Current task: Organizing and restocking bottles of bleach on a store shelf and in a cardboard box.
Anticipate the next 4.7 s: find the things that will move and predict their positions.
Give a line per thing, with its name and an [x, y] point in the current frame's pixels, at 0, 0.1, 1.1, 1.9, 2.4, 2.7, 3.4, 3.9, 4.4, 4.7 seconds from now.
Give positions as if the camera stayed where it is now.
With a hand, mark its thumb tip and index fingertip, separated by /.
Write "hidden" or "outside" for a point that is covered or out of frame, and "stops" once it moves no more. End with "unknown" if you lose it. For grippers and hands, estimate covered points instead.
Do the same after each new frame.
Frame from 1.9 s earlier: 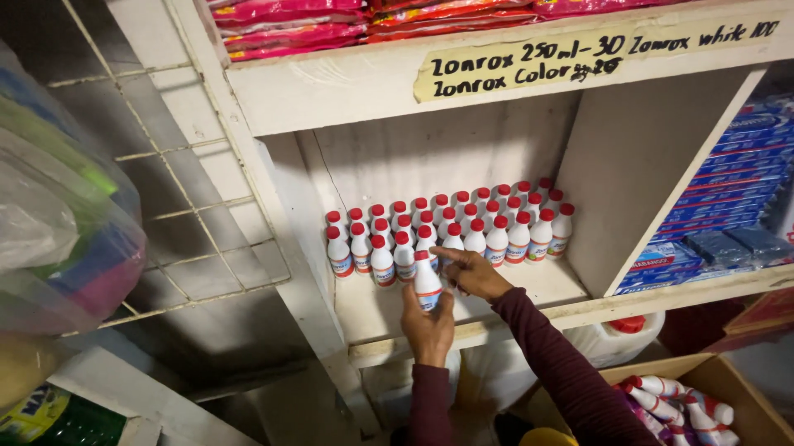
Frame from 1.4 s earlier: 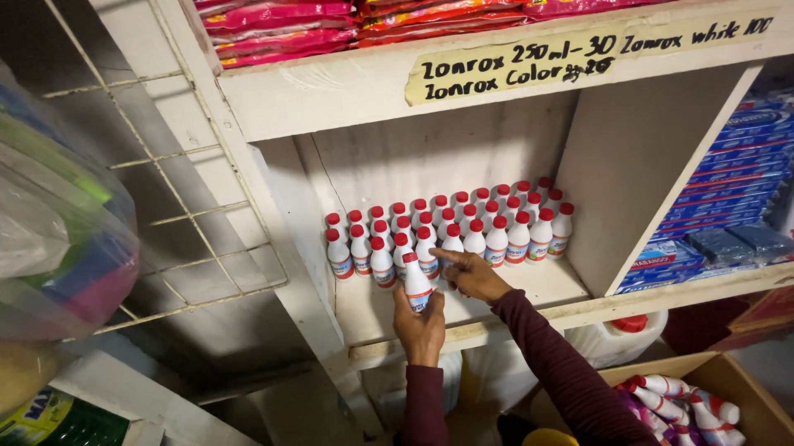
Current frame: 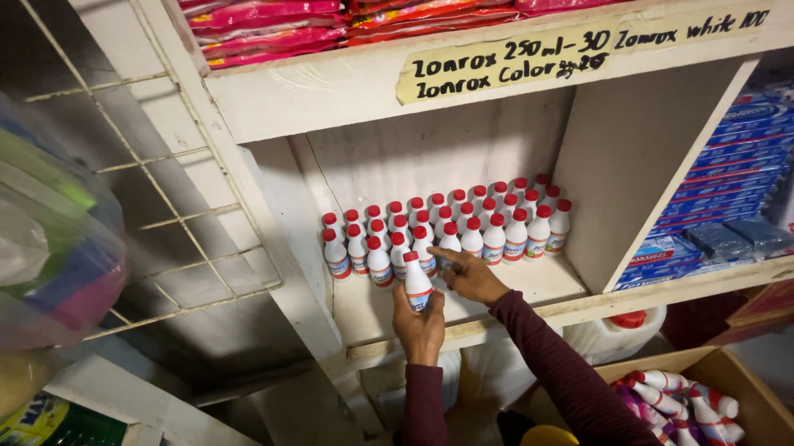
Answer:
white bleach bottle with red cap: [417, 282] [417, 283] [416, 284] [392, 286] [381, 289] [369, 293] [362, 298] [365, 297] [368, 296] [385, 289]
left hand: [438, 289]/[416, 279] [439, 290]/[417, 279] [437, 291]/[415, 279] [415, 287]/[392, 279] [404, 289]/[380, 282] [393, 292]/[371, 286] [385, 299]/[356, 290] [385, 297]/[359, 290] [390, 297]/[365, 290] [407, 288]/[379, 284]
right hand: [445, 276]/[429, 249] [445, 277]/[429, 249] [445, 281]/[429, 250] [422, 288]/[408, 256] [421, 294]/[411, 258] [419, 295]/[412, 260] [397, 309]/[375, 275] [395, 308]/[378, 276] [396, 306]/[386, 274] [417, 299]/[401, 284]

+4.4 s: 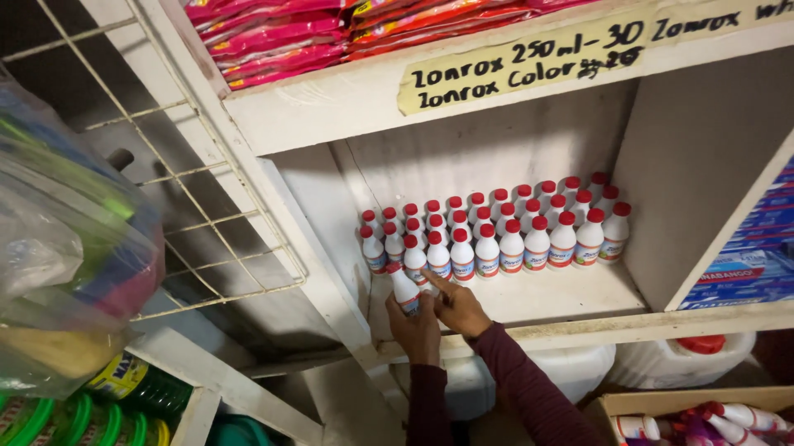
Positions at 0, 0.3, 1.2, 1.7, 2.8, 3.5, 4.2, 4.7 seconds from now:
white bleach bottle with red cap: [404, 290] [421, 284] [502, 308] [526, 297] [558, 263] [410, 270] [388, 261] [366, 264]
left hand: [426, 293]/[402, 284] [443, 285]/[416, 278] [477, 279]/[498, 285] [513, 270]/[518, 272] [565, 289]/[561, 273] [423, 285]/[405, 268] [396, 281]/[383, 261] [413, 295]/[402, 279]
right hand: [433, 301]/[424, 268] [453, 296]/[438, 280] [508, 313]/[501, 337] [539, 280]/[518, 313] [582, 272]/[572, 270] [466, 315]/[461, 289] [431, 316]/[435, 289] [460, 305]/[463, 274]

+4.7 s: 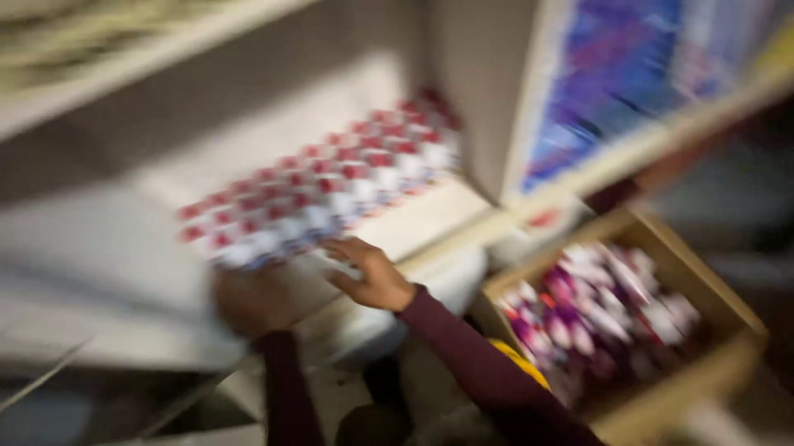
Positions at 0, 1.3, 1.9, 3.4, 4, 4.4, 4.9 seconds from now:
white bleach bottle with blue and red label: hidden hidden hidden hidden [597, 335] [553, 311] [574, 305]
left hand: [298, 273]/[280, 261] [533, 301]/[533, 283] [602, 325]/[612, 293] [599, 355]/[585, 352] [604, 341]/[584, 337] [542, 296]/[558, 319] [575, 308]/[572, 310]
right hand: [331, 277]/[324, 243] [600, 300]/[594, 307] [639, 307]/[616, 305] [580, 357]/[568, 356] [608, 330]/[604, 327] [555, 337]/[557, 329] [561, 355]/[567, 341]

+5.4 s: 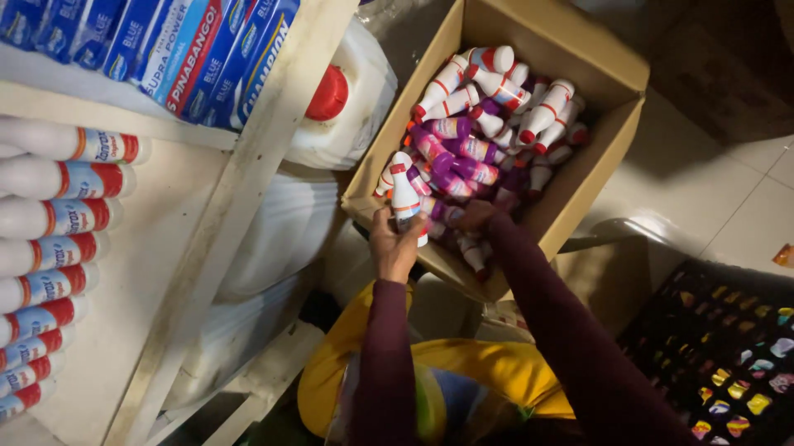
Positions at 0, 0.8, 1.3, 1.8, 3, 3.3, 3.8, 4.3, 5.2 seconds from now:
white bleach bottle with blue and red label: [407, 207] [444, 221] hidden hidden hidden hidden hidden hidden hidden
white bleach bottle with red cap: hidden [476, 204] [445, 212] [405, 226] outside outside outside outside outside
left hand: [421, 214]/[407, 205] [435, 210]/[423, 197] [437, 207]/[440, 198] [423, 254]/[398, 210] outside outside outside outside outside
right hand: [449, 223]/[464, 218] [498, 196]/[459, 207] [463, 218]/[452, 187] [447, 218]/[436, 208] outside outside outside outside outside

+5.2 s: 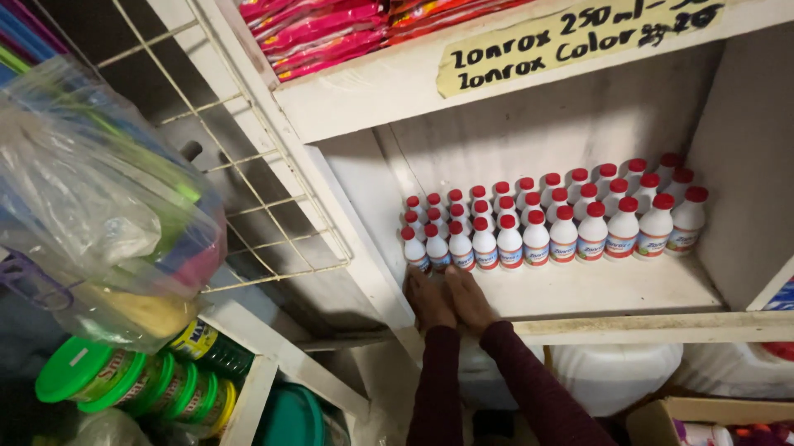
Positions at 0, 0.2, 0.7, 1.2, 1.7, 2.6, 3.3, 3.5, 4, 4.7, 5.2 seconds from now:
left hand: [439, 272]/[412, 263] [442, 276]/[419, 261] [459, 284]/[457, 276] [463, 282]/[453, 256] [485, 281]/[495, 259] [547, 279]/[556, 251] [603, 276]/[617, 246] [642, 275]/[662, 244] [612, 292]/[621, 268] [442, 276]/[442, 258] [482, 278]/[486, 257]
right hand: [451, 271]/[446, 266] [451, 272]/[448, 269] [458, 281]/[456, 270] [522, 305]/[531, 281] [514, 301]/[514, 275] [602, 291]/[610, 260] [663, 297]/[673, 265] [669, 297]/[679, 268] [710, 332]/[717, 305] [667, 406]/[662, 380] [612, 349]/[608, 324]

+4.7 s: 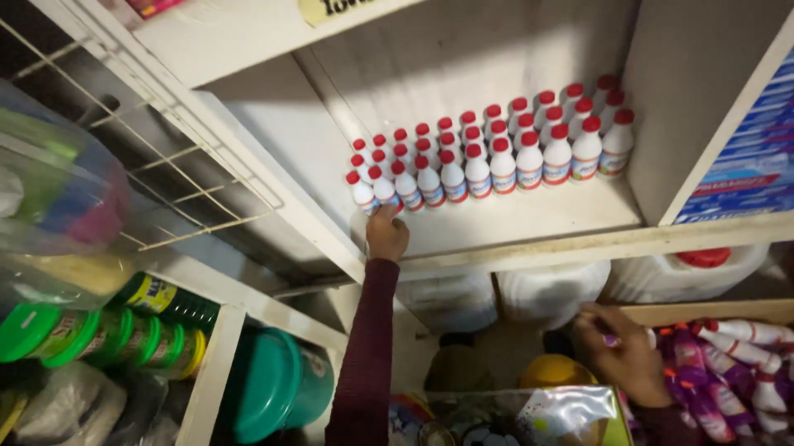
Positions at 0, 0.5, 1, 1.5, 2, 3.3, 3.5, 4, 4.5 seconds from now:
left hand: [394, 219]/[393, 201] [431, 219]/[434, 198] [454, 211]/[461, 191] [473, 206]/[479, 190] [523, 199]/[532, 181] [585, 224]/[593, 211] [590, 229]/[598, 214] [594, 235]/[603, 220] [591, 236]/[593, 226]
right hand: [591, 326]/[589, 304] [535, 277]/[534, 254] [567, 250]/[569, 226] [579, 236]/[581, 213] [582, 237]/[587, 215] [644, 389]/[651, 397] [636, 371]/[647, 382] [663, 390]/[668, 392] [670, 293]/[636, 301]

